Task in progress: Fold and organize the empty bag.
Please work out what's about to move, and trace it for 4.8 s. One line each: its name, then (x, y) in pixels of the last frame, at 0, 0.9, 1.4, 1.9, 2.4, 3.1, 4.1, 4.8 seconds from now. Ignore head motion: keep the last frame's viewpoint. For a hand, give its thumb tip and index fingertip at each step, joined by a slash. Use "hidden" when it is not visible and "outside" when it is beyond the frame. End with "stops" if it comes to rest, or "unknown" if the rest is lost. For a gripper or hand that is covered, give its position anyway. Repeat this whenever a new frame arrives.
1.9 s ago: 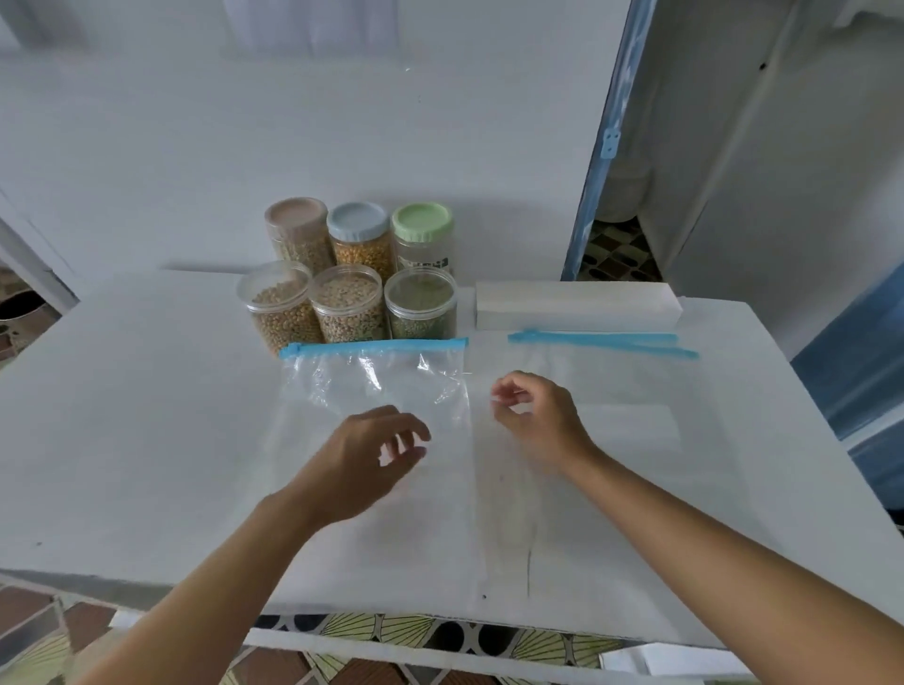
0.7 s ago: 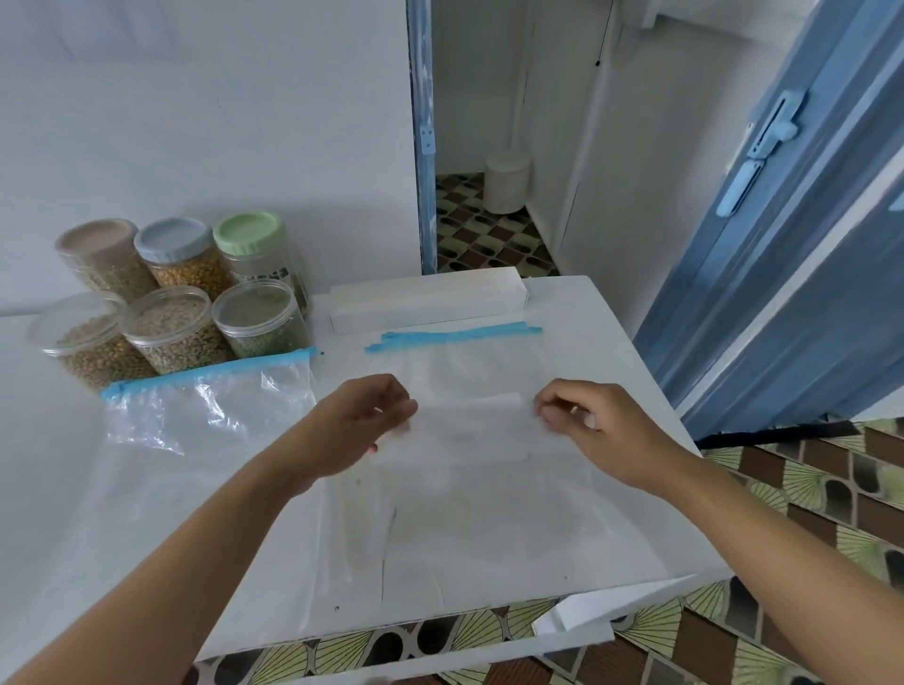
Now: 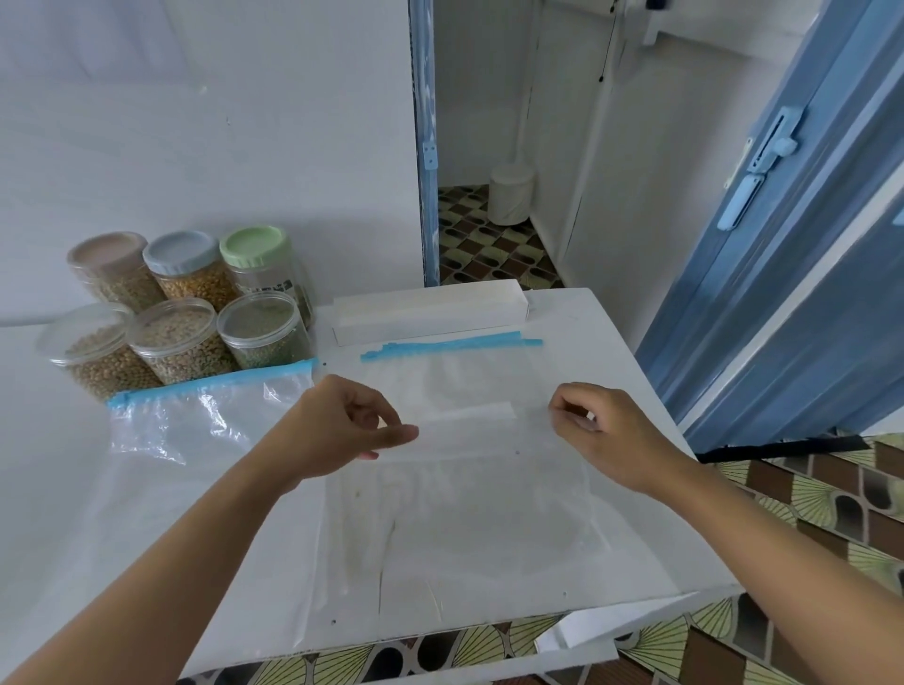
clear zip bag with blue zipper: (466, 452) (472, 456) (470, 444) (477, 449) (482, 450) (482, 443) (193, 506) (190, 509)
left hand: (418, 429)/(405, 434) (402, 436)/(393, 439) (386, 490)/(416, 469) (406, 506)/(454, 498) (415, 483)/(397, 440) (407, 441)/(382, 412) (118, 494)/(116, 440) (352, 503)/(360, 482)
right hand: (551, 416)/(557, 431) (532, 435)/(577, 442) (598, 455)/(584, 463) (601, 485)/(570, 501) (571, 476)/(582, 440) (530, 392)/(519, 392) (311, 472)/(313, 419) (434, 480)/(437, 479)

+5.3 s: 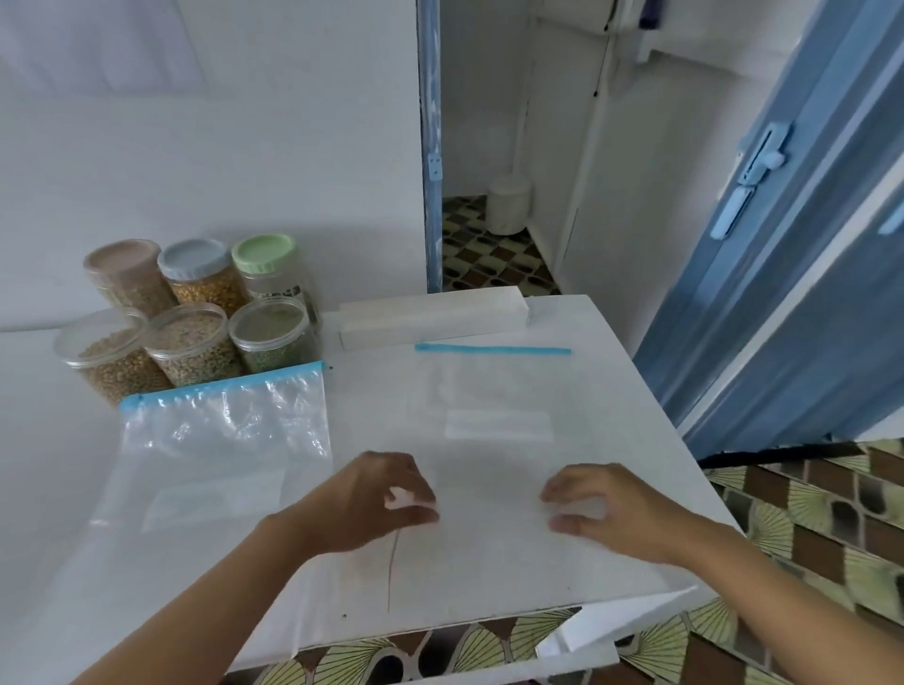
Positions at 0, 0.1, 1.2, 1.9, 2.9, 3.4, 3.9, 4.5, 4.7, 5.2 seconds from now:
stack of clear zip bags with blue zippers: (209, 508) (209, 508) (209, 508) (209, 508) (209, 508) (209, 508) (209, 508) (235, 498) (234, 496) (430, 460)
clear zip bag with blue zipper: (501, 455) (501, 460) (481, 454) (481, 451) (472, 444) (225, 523) (234, 510) hidden hidden hidden
left hand: (439, 519)/(438, 507) (435, 478)/(432, 476) (394, 488)/(411, 475) (412, 443)/(389, 429) (370, 405)/(382, 355) (134, 466)/(97, 396) (152, 452)/(109, 423) (190, 452)/(143, 419) (192, 449)/(142, 411) (327, 383)/(323, 368)
right hand: (545, 524)/(535, 507) (555, 487)/(541, 484) (591, 468)/(566, 473) (544, 462)/(560, 406) (515, 352)/(485, 326) (308, 449)/(323, 428) (290, 415)/(325, 416) (289, 410)/(319, 380) (309, 405)/(314, 380) (463, 369)/(472, 341)

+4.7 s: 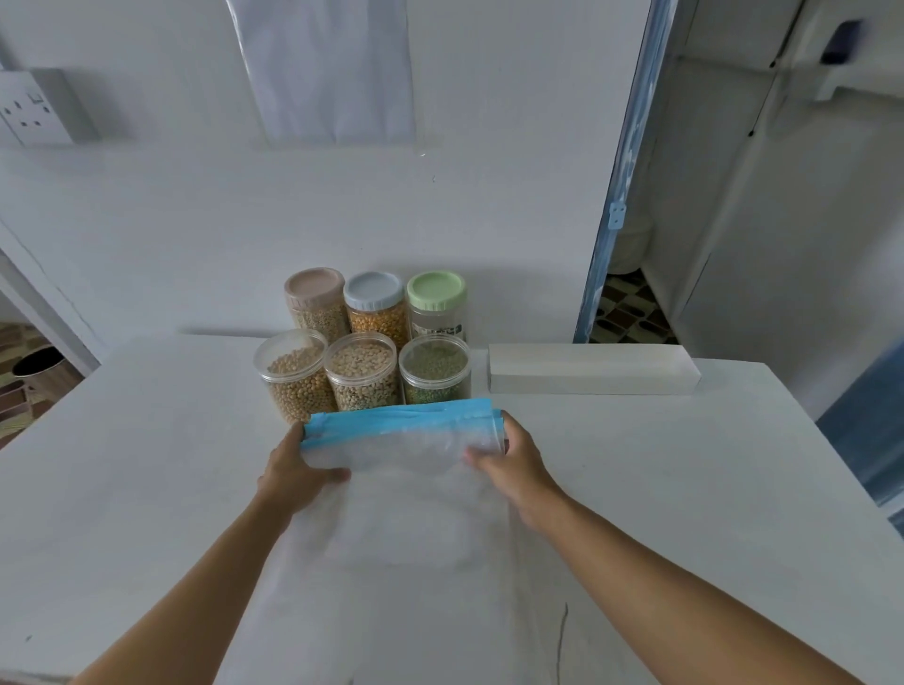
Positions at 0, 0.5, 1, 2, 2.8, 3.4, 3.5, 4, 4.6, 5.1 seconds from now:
stack of clear zip bags with blue zippers: (395, 537) (607, 543) (643, 527) (646, 514) (653, 528) (649, 540) (654, 544) (664, 533) (664, 526) (654, 516)
left hand: (348, 473)/(308, 426) (487, 430)/(483, 414) (527, 431)/(500, 401) (640, 588)/(611, 535) (625, 665)/(620, 620) (558, 684)/(615, 632) (560, 663)/(617, 623) (551, 599)/(582, 616) (580, 615)/(582, 607) (566, 583)/(574, 589)
right hand: (468, 451)/(473, 424) (633, 437)/(643, 406) (685, 438)/(709, 404) (667, 574)/(643, 509) (687, 594)/(703, 597) (743, 680)/(747, 661) (749, 670)/(750, 661) (778, 654)/(740, 611) (779, 648)/(731, 609) (736, 603)/(746, 611)

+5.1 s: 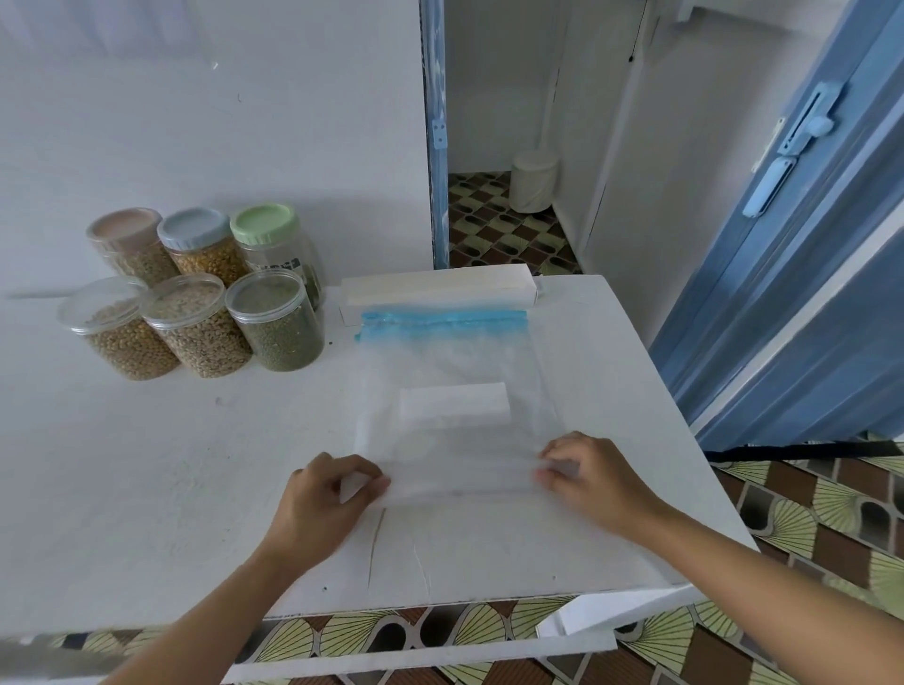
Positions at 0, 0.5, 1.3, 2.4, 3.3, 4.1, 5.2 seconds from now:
stack of clear zip bags with blue zippers: (455, 410) (450, 408) (451, 410) (447, 391) (446, 379) (444, 376) (439, 380)
left hand: (384, 480)/(384, 482) (379, 486)/(379, 461) (379, 503)/(391, 487) (371, 457)/(364, 434) (370, 432)/(370, 427) (375, 446)/(390, 437) (366, 431)/(396, 427)
right hand: (532, 472)/(542, 478) (526, 466)/(513, 438) (535, 502)/(525, 478) (548, 438)/(530, 449) (535, 423)/(538, 426) (522, 430)/(518, 420) (534, 422)/(507, 419)

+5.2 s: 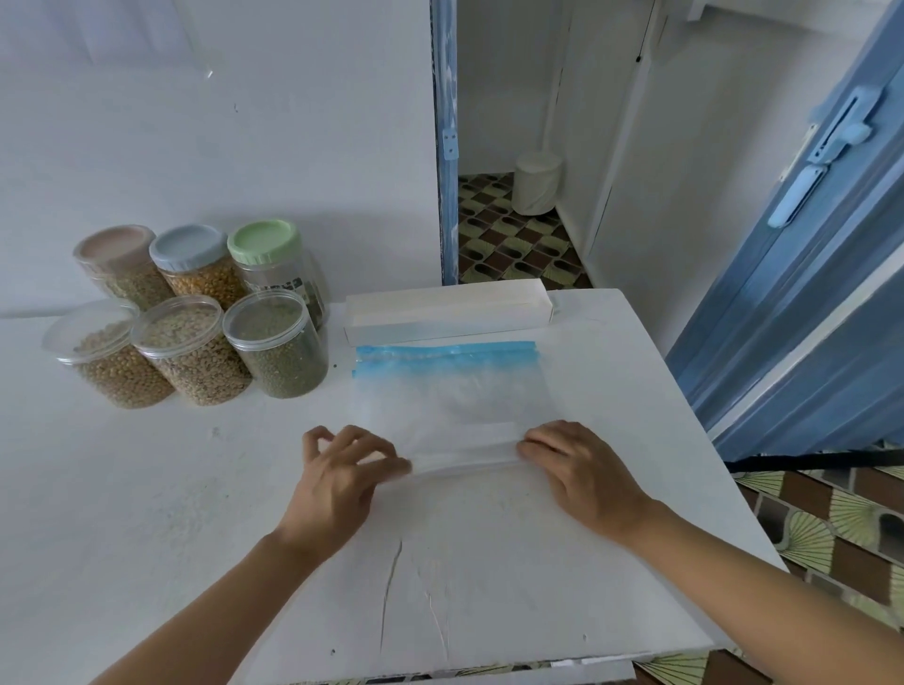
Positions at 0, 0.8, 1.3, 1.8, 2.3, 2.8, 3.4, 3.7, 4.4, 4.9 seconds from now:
stack of clear zip bags with blue zippers: (452, 410) (455, 409) (453, 409) (458, 396) (463, 404) (460, 389) (459, 393) (458, 392) (457, 396) (451, 390)
left hand: (374, 466)/(406, 463) (398, 440)/(390, 431) (399, 461)/(390, 449) (403, 424)/(403, 406) (399, 446)/(407, 434) (392, 408)/(397, 412) (396, 431)/(409, 419) (389, 412)/(398, 405) (398, 422)/(400, 409) (413, 412)/(390, 404)
right hand: (555, 455)/(525, 451) (543, 446)/(521, 440) (522, 436)/(520, 439) (518, 417)/(519, 419) (532, 431)/(533, 421) (532, 404)/(527, 403) (532, 409)/(527, 406) (529, 403)/(523, 400) (516, 412)/(517, 404) (499, 392)/(495, 366)

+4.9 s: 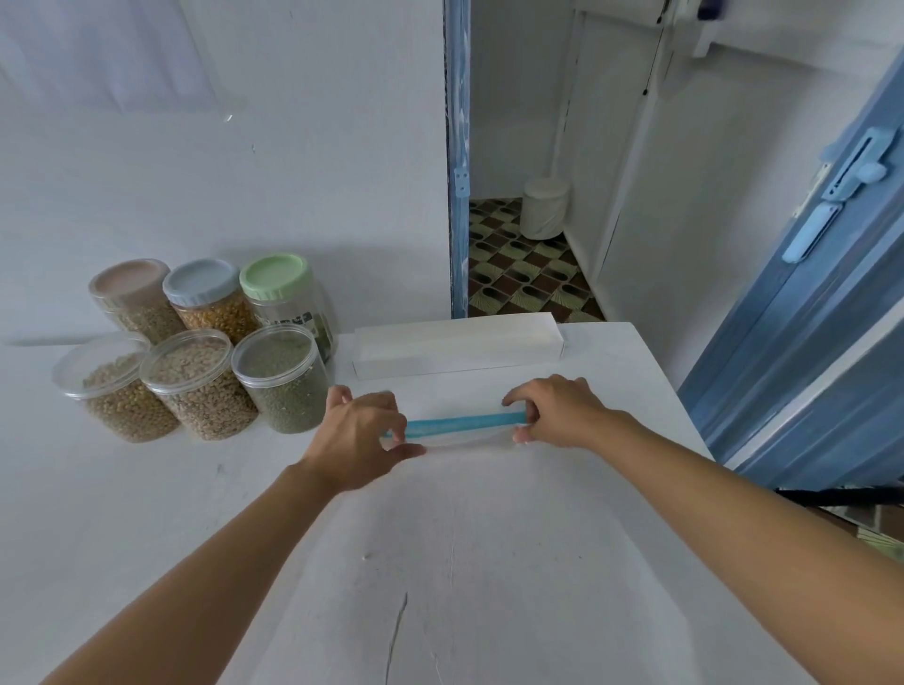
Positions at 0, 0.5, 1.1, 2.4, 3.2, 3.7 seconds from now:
stack of clear zip bags with blue zippers: (460, 428) (462, 432) (468, 438) (447, 358) (459, 358) (442, 362)
left hand: (421, 451)/(398, 442) (423, 455)/(418, 422) (422, 449)/(421, 424) (400, 363)/(405, 347) (408, 368)/(400, 367) (385, 380)/(393, 364)
right hand: (509, 432)/(505, 403) (512, 442)/(512, 418) (514, 445)/(526, 435) (498, 353)/(493, 350) (509, 367)/(500, 347) (503, 387)/(497, 364)

